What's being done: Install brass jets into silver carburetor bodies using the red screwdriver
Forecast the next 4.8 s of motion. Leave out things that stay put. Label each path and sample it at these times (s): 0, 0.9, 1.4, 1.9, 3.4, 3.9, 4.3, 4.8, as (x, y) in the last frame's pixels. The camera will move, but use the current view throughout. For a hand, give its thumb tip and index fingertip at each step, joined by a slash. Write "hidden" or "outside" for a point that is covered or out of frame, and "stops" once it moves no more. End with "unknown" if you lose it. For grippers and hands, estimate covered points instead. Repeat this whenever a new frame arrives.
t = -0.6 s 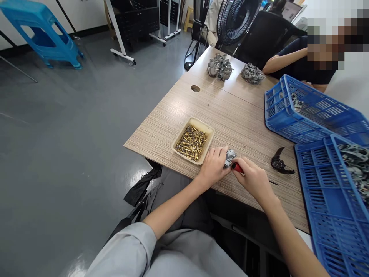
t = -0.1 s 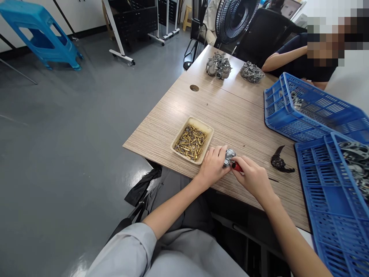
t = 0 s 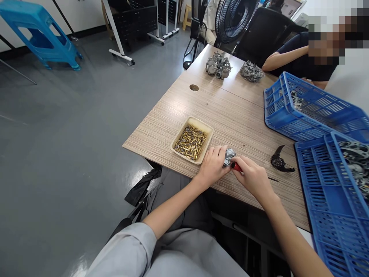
red screwdriver: (238, 168) (237, 167) (237, 166) (245, 161) outside outside outside outside
silver carburetor body: (229, 156) (229, 156) (229, 156) (228, 155) outside hidden hidden hidden
left hand: (229, 164)/(228, 147) (229, 164)/(227, 146) (228, 164)/(228, 146) (228, 164)/(229, 145) (240, 171)/(239, 150) (238, 169)/(236, 149) (237, 168)/(236, 149) (234, 167)/(236, 152)
right hand: (233, 165)/(231, 162) (234, 165)/(230, 162) (233, 164)/(230, 162) (233, 159)/(235, 149) outside unknown

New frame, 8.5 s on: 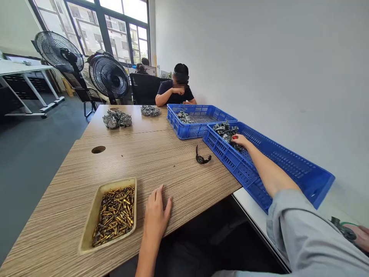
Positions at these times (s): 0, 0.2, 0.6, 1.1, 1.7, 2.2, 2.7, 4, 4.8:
red screwdriver: (235, 137) (235, 137) (240, 137) (254, 144) (259, 151) (237, 135) (229, 134) (240, 150) (301, 142)
silver carburetor body: hidden hidden hidden (245, 147) (252, 157) stops
silver carburetor body: hidden hidden hidden hidden hidden hidden hidden (236, 152) (287, 150)
right hand: (229, 139)/(232, 139) (231, 141)/(233, 139) (233, 140)/(237, 140) (243, 145)/(252, 146) (247, 155)/(255, 156) (229, 137)/(234, 140) (221, 136)/(225, 138) (237, 154)/(236, 151) (287, 143)/(297, 151)

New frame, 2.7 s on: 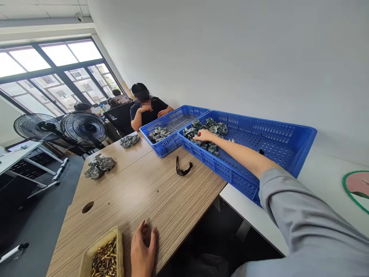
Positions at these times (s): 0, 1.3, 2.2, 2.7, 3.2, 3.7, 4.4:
red screwdriver: (199, 134) (215, 145) (260, 116) outside (325, 132) (195, 126) hidden
silver carburetor body: hidden (213, 149) (251, 130) outside outside hidden hidden
right hand: (192, 140)/(198, 138) (213, 151)/(212, 148) (248, 123)/(262, 126) (351, 164)/outside (306, 137)/(322, 140) (191, 133)/(195, 129) (183, 132)/(188, 129)

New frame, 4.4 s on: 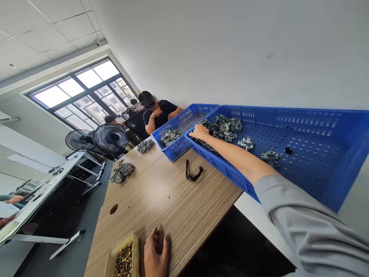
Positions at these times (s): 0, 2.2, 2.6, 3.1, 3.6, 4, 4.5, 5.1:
red screwdriver: hidden (222, 129) (235, 147) (215, 149) (220, 148) (228, 148) (212, 147) (213, 141)
silver carburetor body: hidden (223, 143) (241, 159) stops
right hand: (189, 135)/(195, 131) (218, 138)/(223, 131) (237, 157)/(240, 152) (212, 153)/(214, 149) (223, 157)/(221, 152) (233, 159)/(231, 152) (212, 152)/(206, 145) (211, 146)/(213, 144)

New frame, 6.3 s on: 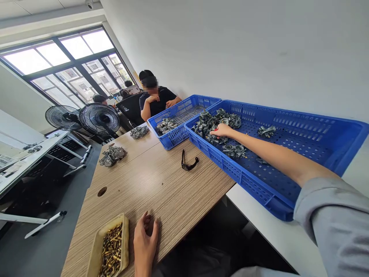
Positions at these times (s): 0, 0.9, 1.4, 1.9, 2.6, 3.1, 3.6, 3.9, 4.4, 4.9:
red screwdriver: (217, 129) (213, 135) (223, 137) (214, 124) (219, 130) (224, 120) (228, 124) (231, 127) (242, 130) (251, 125)
right hand: (210, 133)/(217, 137) (210, 142)/(214, 138) (221, 148)/(226, 144) (215, 130)/(212, 126) (221, 137)/(220, 134) (220, 129)/(224, 124) (219, 133)/(229, 119) (224, 133)/(229, 121) (241, 139)/(235, 125) (245, 132)/(248, 127)

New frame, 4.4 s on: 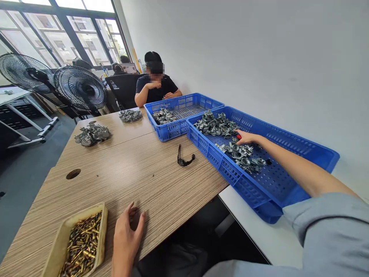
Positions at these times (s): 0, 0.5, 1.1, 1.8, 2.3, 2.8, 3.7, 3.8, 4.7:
red screwdriver: (239, 137) (248, 134) (248, 134) (252, 133) (254, 134) (235, 125) (235, 131) (238, 132) (210, 113)
right hand: (237, 145)/(233, 131) (241, 140)/(244, 136) (239, 138)/(244, 138) (248, 139)/(248, 138) (251, 141)/(249, 139) (231, 130)/(232, 129) (232, 137)/(235, 135) (235, 139)/(236, 137) (203, 117)/(209, 116)

